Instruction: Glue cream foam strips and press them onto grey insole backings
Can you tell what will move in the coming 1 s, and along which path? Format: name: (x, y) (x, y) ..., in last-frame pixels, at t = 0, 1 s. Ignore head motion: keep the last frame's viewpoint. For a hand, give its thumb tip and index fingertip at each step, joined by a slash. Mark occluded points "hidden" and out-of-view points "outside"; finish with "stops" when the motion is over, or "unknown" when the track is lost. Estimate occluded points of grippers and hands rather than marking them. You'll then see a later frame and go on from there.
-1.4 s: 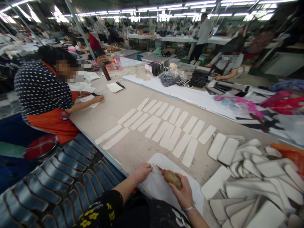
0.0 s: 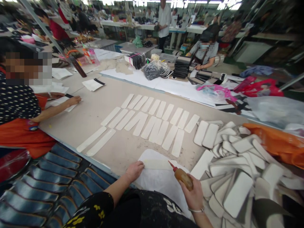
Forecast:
glue bottle with red nozzle: (183, 177) (168, 176)
right hand: (181, 181)/(187, 174) (170, 181)/(171, 173)

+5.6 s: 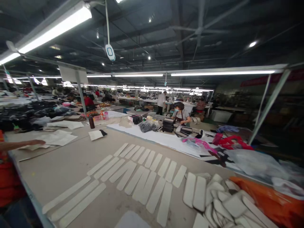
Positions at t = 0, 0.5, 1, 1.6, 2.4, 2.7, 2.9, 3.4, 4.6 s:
cream foam strip: (200, 222) outside outside outside outside outside outside outside (140, 227)

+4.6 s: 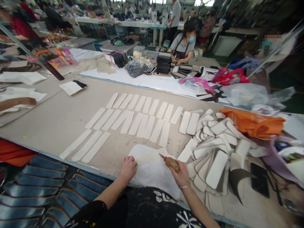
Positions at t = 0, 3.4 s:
glue bottle with red nozzle: (171, 163) (116, 136)
cream foam strip: (149, 157) (100, 159)
left hand: (136, 165)/(136, 167) (85, 179)/(90, 177)
right hand: (172, 168)/(175, 161) (114, 137)/(120, 131)

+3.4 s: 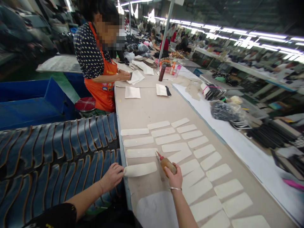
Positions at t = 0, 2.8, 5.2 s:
cream foam strip: (141, 169) hidden (146, 162)

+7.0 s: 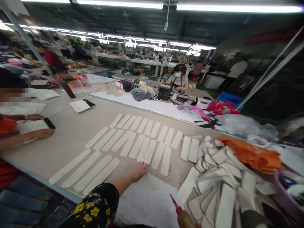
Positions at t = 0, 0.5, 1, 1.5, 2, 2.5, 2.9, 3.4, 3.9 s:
glue bottle with red nozzle: hidden hidden (156, 170) (154, 165) (153, 165) (153, 165) (145, 164) (143, 163) (147, 163)
cream foam strip: (150, 179) (138, 173) (141, 174) (139, 171) (136, 175) (137, 172) (135, 172) (135, 172) (136, 170)
left hand: (144, 173)/(145, 173) (132, 176)/(137, 175) (137, 176)/(141, 175) (135, 175)/(139, 174) (128, 177)/(135, 169) (131, 172)/(136, 167) stops

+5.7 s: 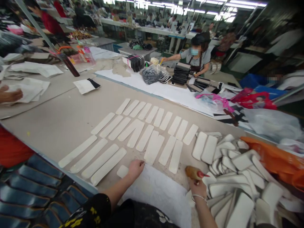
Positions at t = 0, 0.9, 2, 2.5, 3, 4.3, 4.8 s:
cream foam strip: (152, 146) (151, 147) (152, 146) (152, 144) (158, 148) (236, 147) (208, 194)
cream foam strip: (157, 149) (157, 149) (157, 149) (158, 146) (151, 146) stops
left hand: (143, 164)/(144, 164) (146, 166)/(148, 165) (147, 166)/(149, 163) (146, 160)/(148, 161) (143, 158)/(145, 159) (142, 156)/(142, 160) (142, 162)/(142, 167)
right hand: (189, 179)/(194, 180) (154, 165)/(156, 164) (152, 163)/(156, 162) (154, 161)/(156, 160) (161, 159)/(163, 159) (257, 179)/(254, 170) outside/(224, 213)

